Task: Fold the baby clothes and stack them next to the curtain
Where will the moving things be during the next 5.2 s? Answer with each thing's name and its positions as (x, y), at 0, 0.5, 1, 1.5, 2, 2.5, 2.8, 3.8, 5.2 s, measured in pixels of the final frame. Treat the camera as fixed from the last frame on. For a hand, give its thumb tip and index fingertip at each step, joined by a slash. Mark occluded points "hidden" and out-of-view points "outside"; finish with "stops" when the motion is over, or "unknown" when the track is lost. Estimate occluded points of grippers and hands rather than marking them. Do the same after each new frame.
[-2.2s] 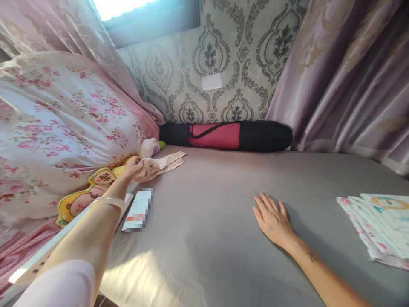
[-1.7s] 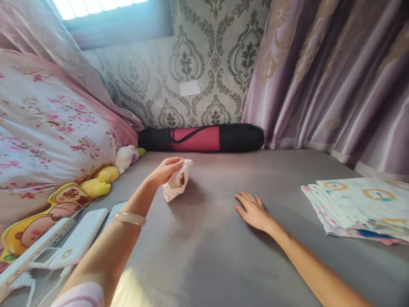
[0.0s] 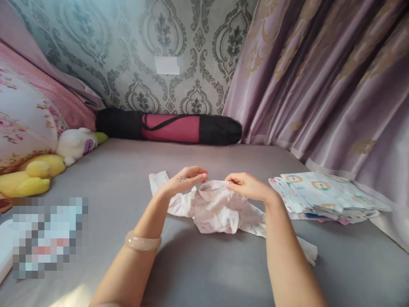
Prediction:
pale pink printed long-sleeve baby shirt: (216, 209) (223, 204) (222, 203) (221, 201) (217, 180) (195, 185) (206, 187) (209, 175) (206, 159)
left hand: (209, 177)/(209, 177) (204, 188)/(208, 189) (205, 183)/(207, 186) (200, 175)/(199, 179) (189, 156)/(187, 160) (151, 122)/(159, 131) (174, 140)/(176, 142) (184, 126)/(179, 132) (161, 121)/(165, 120)
right hand: (227, 186)/(225, 189) (238, 181)/(233, 184) (238, 179)/(233, 181) (237, 189)/(235, 186) (245, 155)/(242, 155) (272, 141)/(254, 143) (252, 151)/(240, 154) (241, 141)/(239, 145) (258, 123)/(247, 123)

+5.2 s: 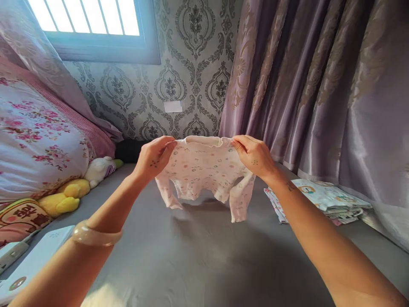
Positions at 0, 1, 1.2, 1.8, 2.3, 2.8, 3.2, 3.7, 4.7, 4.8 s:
pale pink printed long-sleeve baby shirt: (203, 168) (198, 236) (198, 225) (198, 217) (198, 216) (199, 214) (198, 199) (195, 202) stops
left hand: (175, 146)/(176, 145) (184, 190)/(182, 194) (184, 184)/(182, 187) (188, 180)/(186, 182) (190, 179)/(188, 181) (191, 178)/(188, 176) (220, 186)/(223, 186) (224, 187)/(225, 184) (230, 191)/(225, 184) (230, 191)/(225, 184)
right hand: (231, 143)/(228, 144) (216, 189)/(217, 193) (214, 185)/(215, 187) (208, 179)/(207, 180) (207, 179)/(207, 178) (223, 174)/(221, 176) (240, 203)/(247, 204) (251, 189)/(251, 188) (262, 191)/(262, 191) (262, 192)/(262, 191)

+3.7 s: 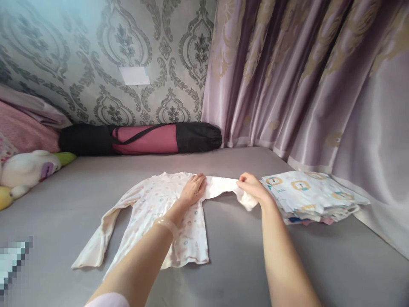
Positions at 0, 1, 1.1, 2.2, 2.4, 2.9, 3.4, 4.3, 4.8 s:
pale pink printed long-sleeve baby shirt: (167, 205) (166, 206) (166, 206) (165, 205) (164, 205) (165, 205) (163, 204) (166, 215) (161, 220)
left hand: (205, 182)/(207, 178) (212, 188)/(207, 178) (212, 188)/(207, 178) (212, 188)/(207, 177) (209, 188)/(206, 177) (210, 187)/(207, 178) (211, 186)/(207, 176) (107, 218)/(102, 223) (94, 220)/(90, 222)
right hand: (237, 185)/(236, 184) (250, 186)/(249, 185) (250, 186)/(249, 185) (235, 183)/(230, 177) (209, 189)/(210, 181) (230, 195)/(232, 186) (241, 198)/(239, 187) (179, 187)/(182, 177) (150, 186)/(145, 182)

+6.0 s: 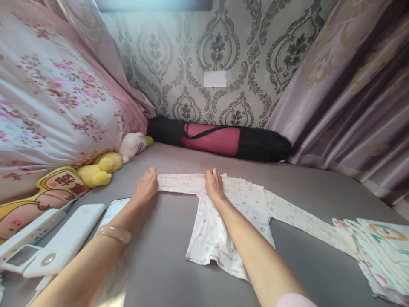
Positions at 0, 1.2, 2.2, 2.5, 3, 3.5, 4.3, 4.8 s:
pale pink printed long-sleeve baby shirt: (231, 215) (231, 216) (232, 218) (229, 216) (230, 221) (234, 224) (235, 226) (237, 228)
left hand: (154, 179)/(155, 176) (203, 183)/(205, 179) (156, 176)/(152, 178) (161, 178)/(153, 176) (196, 232)/(184, 237) (201, 241)/(185, 246) (193, 247)/(181, 244) (230, 228)/(229, 211)
right hand: (208, 175)/(206, 175) (200, 189)/(203, 177) (202, 187)/(205, 177) (201, 185)/(204, 175) (278, 242)/(284, 258) (283, 269)/(293, 285) (295, 291)/(275, 269) (238, 215)/(239, 201)

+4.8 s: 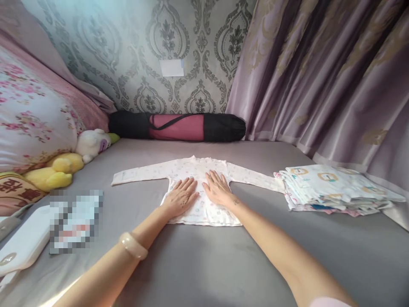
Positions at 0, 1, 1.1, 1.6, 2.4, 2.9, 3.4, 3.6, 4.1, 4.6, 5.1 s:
left hand: (198, 194)/(197, 183) (226, 191)/(231, 185) (227, 192)/(228, 184) (234, 200)/(236, 189) (220, 195)/(223, 186) (220, 195)/(222, 185) (222, 195)/(222, 185) (218, 192)/(222, 185) (169, 180)/(165, 186) (170, 180)/(167, 184) (182, 180)/(184, 177)
right hand: (203, 183)/(205, 173) (245, 185)/(237, 184) (244, 184)/(237, 183) (244, 178)/(240, 179) (229, 181)/(229, 185) (228, 180)/(231, 179) (227, 181)/(224, 178) (222, 184)/(218, 177) (198, 195)/(189, 192) (170, 194)/(173, 181) (184, 211)/(172, 213)

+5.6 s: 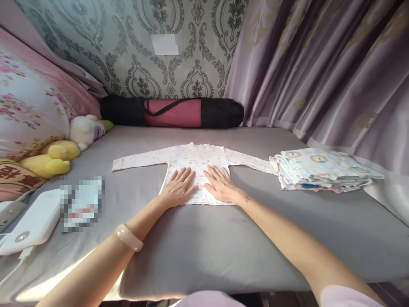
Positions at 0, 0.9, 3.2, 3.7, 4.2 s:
pale pink printed long-sleeve baby shirt: (197, 172) (197, 172) (203, 177) (198, 179) (202, 180)
left hand: (196, 187)/(195, 173) (162, 212)/(170, 195) (227, 158)/(227, 147) (185, 137)/(195, 145) (192, 145)/(191, 148)
right hand: (206, 185)/(203, 171) (243, 240)/(229, 216) (231, 126)/(233, 125) (192, 139)/(194, 140) (218, 144)/(217, 141)

